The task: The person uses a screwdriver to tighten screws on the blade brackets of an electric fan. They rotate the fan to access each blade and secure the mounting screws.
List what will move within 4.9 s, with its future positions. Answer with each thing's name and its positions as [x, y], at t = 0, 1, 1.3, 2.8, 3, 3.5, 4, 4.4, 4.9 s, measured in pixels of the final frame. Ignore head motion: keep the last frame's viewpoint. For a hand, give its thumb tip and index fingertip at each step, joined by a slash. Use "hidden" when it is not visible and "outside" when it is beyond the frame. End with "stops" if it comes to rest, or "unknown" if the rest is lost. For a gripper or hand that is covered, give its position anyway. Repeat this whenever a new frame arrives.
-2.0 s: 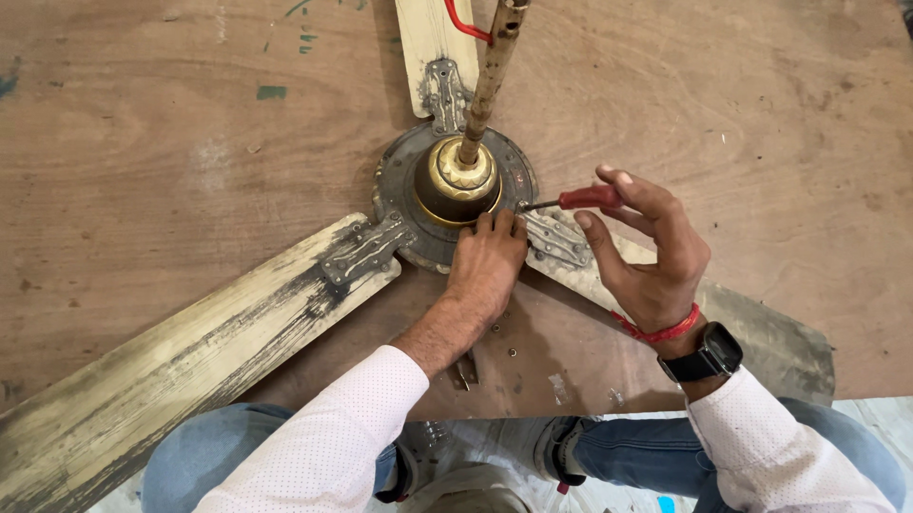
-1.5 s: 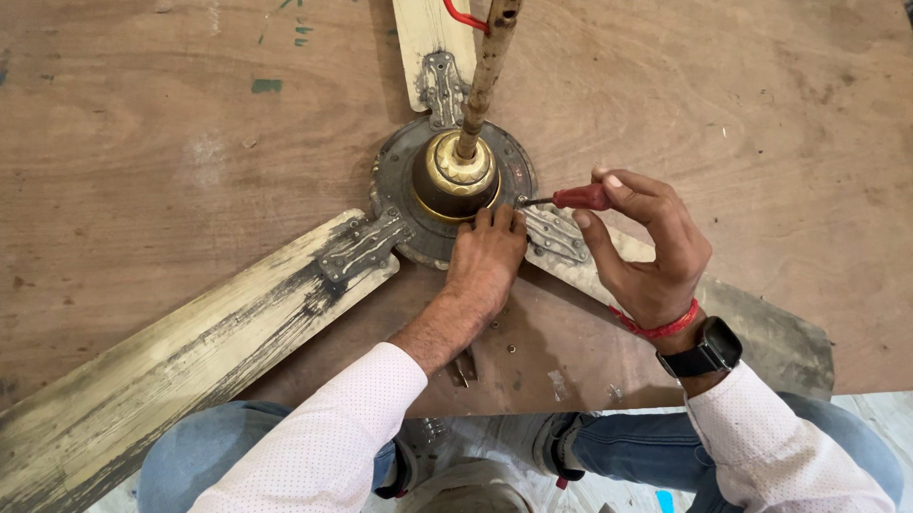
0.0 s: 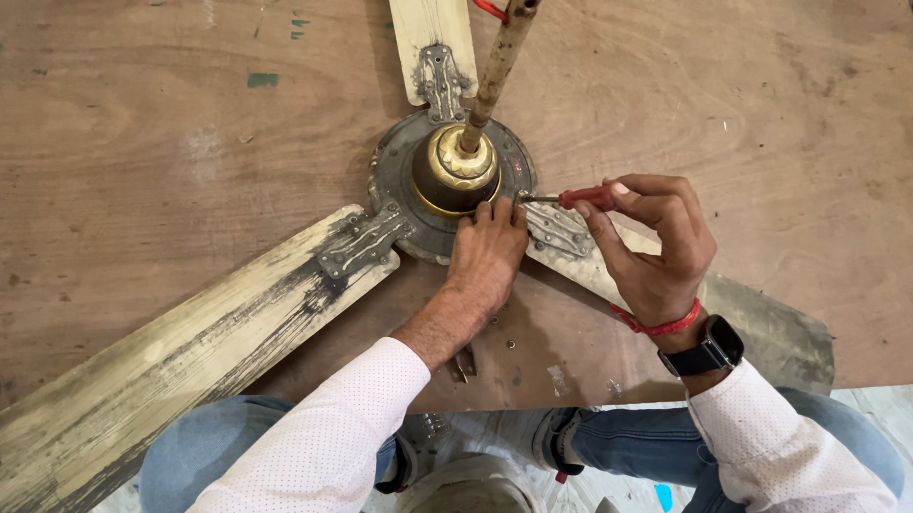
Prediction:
red-handled screwdriver: [578, 198] [570, 206] [573, 210] [623, 187] [604, 205] [565, 214] [558, 210] [579, 206] [583, 216]
left hand: [501, 249]/[510, 209] [489, 269]/[509, 211] [487, 268]/[510, 206] [503, 250]/[515, 207] [500, 257]/[513, 211] [497, 272]/[517, 215] [498, 269]/[517, 218] [493, 277]/[515, 221] [494, 256]/[502, 227]
right hand: [584, 206]/[620, 194] [576, 218]/[606, 202] [570, 225]/[613, 210] [632, 190]/[675, 147] [585, 204]/[576, 174] [538, 211]/[531, 190] [534, 207]/[537, 193] [550, 202]/[558, 190] [557, 217]/[551, 198]

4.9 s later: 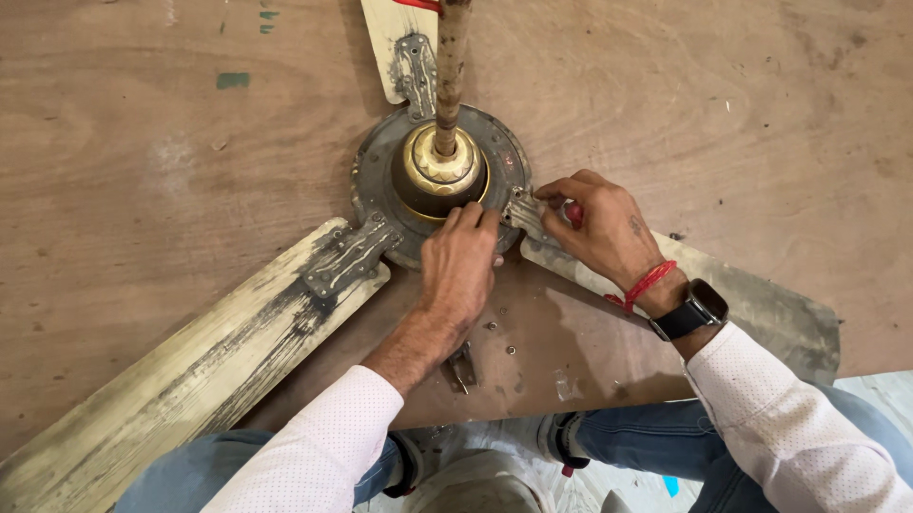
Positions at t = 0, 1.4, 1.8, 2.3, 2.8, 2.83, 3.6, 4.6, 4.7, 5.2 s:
red-handled screwdriver: [573, 212] [561, 224] [560, 222] [558, 223] [558, 223] [558, 224] [555, 220] [564, 212] [559, 215] [548, 230]
left hand: [483, 255]/[490, 225] [476, 260]/[492, 224] [476, 261]/[491, 226] [476, 257]/[489, 221] [477, 261]/[490, 223] [477, 261]/[490, 222] [471, 270]/[488, 224] [484, 265]/[490, 238] stops
right hand: [546, 214]/[540, 193] [525, 234]/[535, 197] [528, 237]/[534, 201] [525, 240]/[534, 200] [525, 240]/[533, 200] [525, 240]/[533, 200] [524, 238]/[531, 200] [532, 210]/[527, 194] [527, 213]/[528, 191] [519, 229]/[509, 212]

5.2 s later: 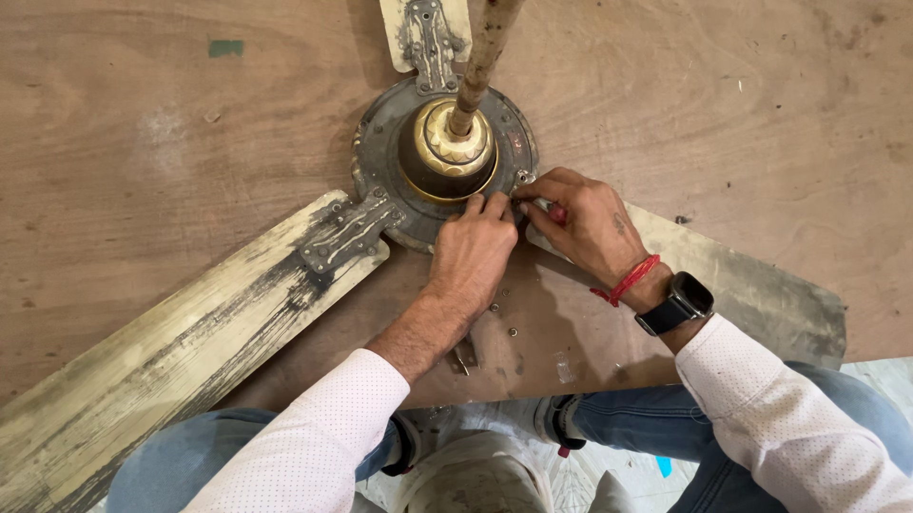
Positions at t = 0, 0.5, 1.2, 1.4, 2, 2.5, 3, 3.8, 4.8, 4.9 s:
red-handled screwdriver: [558, 214] [557, 214] [552, 215] [554, 214] [555, 215] [555, 215] [557, 212] [616, 202] [595, 199] [592, 199]
left hand: [490, 244]/[496, 219] [492, 244]/[496, 223] [491, 247]/[497, 226] [491, 246]/[497, 227] [489, 245]/[495, 225] [493, 233]/[497, 215] [492, 231]/[499, 202] [500, 222]/[502, 206] stops
right hand: [527, 212]/[518, 194] [527, 210]/[519, 194] [525, 212]/[520, 194] [523, 210]/[524, 195] [523, 211]/[525, 196] [524, 210]/[523, 195] [522, 214]/[523, 195] [657, 163]/[662, 159] [633, 179]/[640, 174] [631, 179]/[638, 170]

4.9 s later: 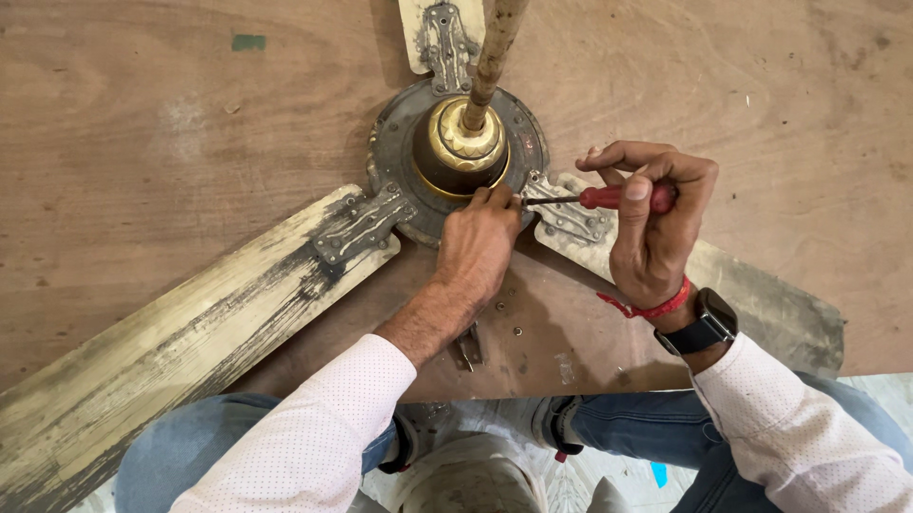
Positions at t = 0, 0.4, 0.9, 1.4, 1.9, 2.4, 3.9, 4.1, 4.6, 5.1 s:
red-handled screwdriver: [599, 197] [596, 198] [589, 200] [576, 202] [576, 200] [574, 204] [573, 199] [573, 199] [583, 191] [580, 193]
left hand: [503, 226]/[505, 208] [502, 224]/[508, 205] [506, 224]/[509, 205] [501, 226]/[506, 204] [502, 225]/[507, 208] [499, 223]/[503, 205] [499, 220]/[502, 209] [491, 229]/[498, 217] [498, 228]/[502, 217] [486, 232]/[495, 219]
right hand: [636, 178]/[644, 170] [630, 176]/[638, 168] [599, 192]/[625, 180] [583, 197]/[604, 184] [566, 209]/[594, 189] [566, 211]/[588, 188] [561, 209]/[584, 194] [558, 209]/[581, 188] [585, 200]/[602, 149] [578, 210]/[621, 189]

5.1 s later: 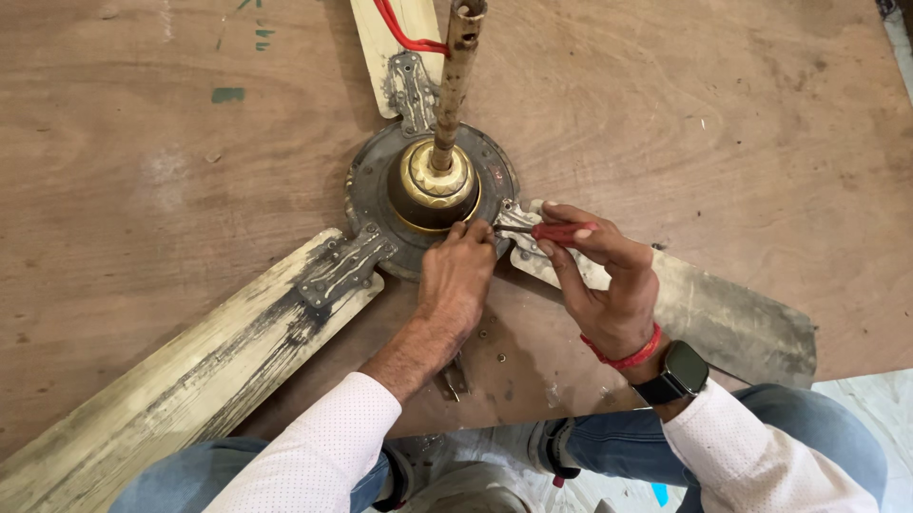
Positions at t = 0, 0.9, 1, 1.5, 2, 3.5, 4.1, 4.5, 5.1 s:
right hand: [549, 246]/[584, 227] [551, 233]/[574, 201] [547, 236]/[573, 204] [554, 236]/[580, 203] [550, 238]/[574, 205] [557, 231]/[579, 201] [547, 236]/[562, 207] stops

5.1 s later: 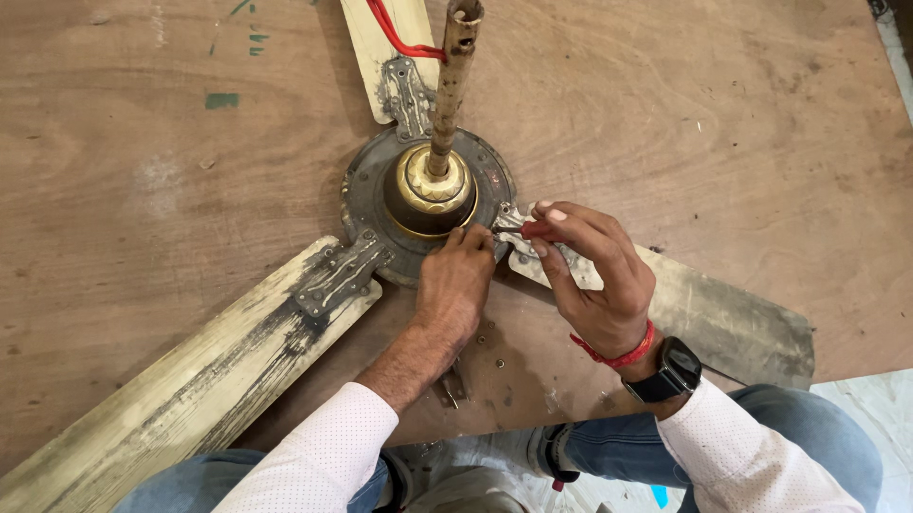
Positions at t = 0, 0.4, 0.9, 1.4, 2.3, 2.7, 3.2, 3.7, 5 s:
right hand: [542, 243]/[551, 214] [534, 245]/[559, 219] [546, 236]/[554, 217] [538, 241]/[559, 219] [538, 242]/[556, 219] [538, 243]/[559, 218] [545, 238]/[562, 217] [541, 244]/[566, 227] [556, 242]/[576, 221]

